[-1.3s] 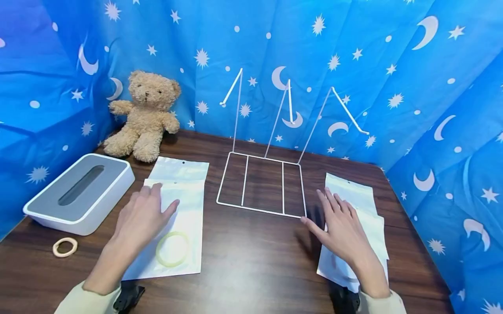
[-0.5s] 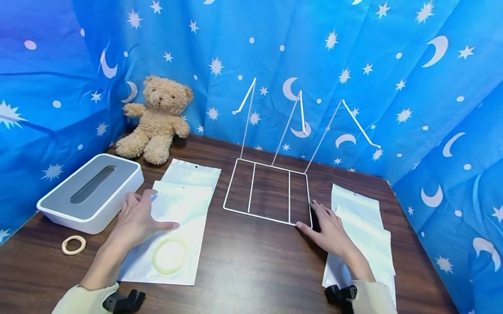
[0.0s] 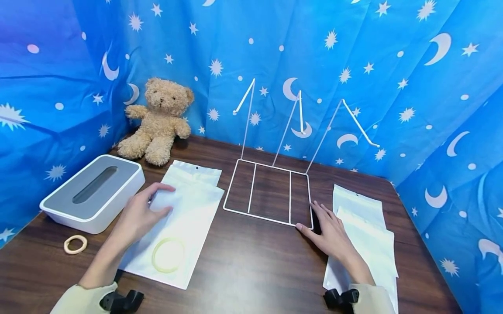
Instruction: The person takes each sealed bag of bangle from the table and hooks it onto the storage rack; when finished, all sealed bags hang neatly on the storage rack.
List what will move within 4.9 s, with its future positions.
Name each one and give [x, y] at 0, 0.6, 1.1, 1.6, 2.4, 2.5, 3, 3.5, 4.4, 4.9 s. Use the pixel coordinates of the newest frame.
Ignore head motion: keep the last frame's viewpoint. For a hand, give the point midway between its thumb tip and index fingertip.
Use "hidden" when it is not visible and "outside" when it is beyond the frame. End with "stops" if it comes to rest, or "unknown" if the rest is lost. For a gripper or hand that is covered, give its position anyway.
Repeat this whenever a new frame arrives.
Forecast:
sealed bag with yellow-green bangle: [174, 230] [213, 183] [229, 159] [234, 156] [252, 121] [253, 121] [243, 116] [256, 115] stops
sealed bag with pinkish-brown bangle: [193, 176] [193, 176] [193, 176] [193, 176] [193, 176] [193, 176] [193, 176] [193, 176] [186, 199] [189, 199]
left hand: [176, 199] [192, 161] [203, 135] [212, 131] [237, 106] [237, 105] [232, 114] [198, 151] [184, 187] [182, 185]

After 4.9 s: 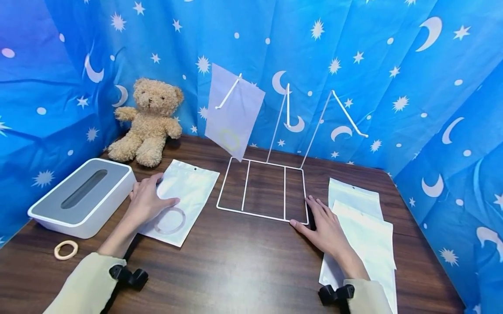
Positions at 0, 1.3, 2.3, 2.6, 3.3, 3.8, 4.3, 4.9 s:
sealed bag with pinkish-brown bangle: [181, 200] [182, 202] [273, 175] [271, 174] [272, 139] [276, 131] [275, 121] [275, 121]
left hand: [173, 186] [179, 180] [252, 164] [250, 162] [262, 130] [267, 124] [255, 140] [230, 191]

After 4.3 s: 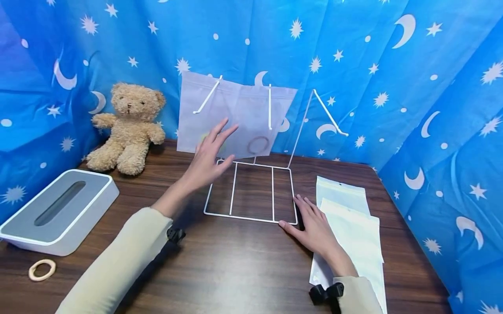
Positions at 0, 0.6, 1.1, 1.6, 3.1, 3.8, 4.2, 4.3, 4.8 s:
sealed bag with brown bangle: [350, 249] [350, 249] [350, 249] [346, 248] [332, 201] [345, 183] [341, 182] [340, 181] [320, 164]
left hand: [238, 143] [217, 194] [219, 198] stops
right hand: [291, 209] [290, 208] [293, 206] [365, 230] [357, 193] [374, 179] [368, 177] [366, 175] [347, 148]

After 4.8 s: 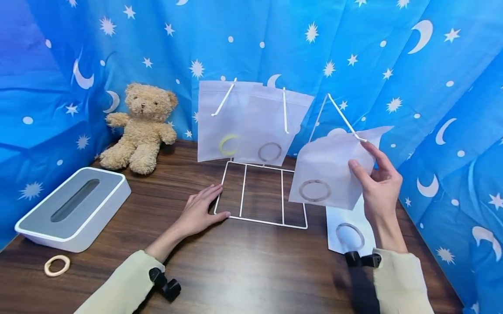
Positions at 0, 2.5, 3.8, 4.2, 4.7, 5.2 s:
sealed bag with brown bangle: [335, 168] [319, 130] stops
sealed bag with gray-brown bangle: [351, 227] [360, 226] [336, 206] [293, 189] [280, 185] [280, 179]
right hand: [361, 153] [380, 219] [349, 195] [321, 181] [309, 177] [306, 168]

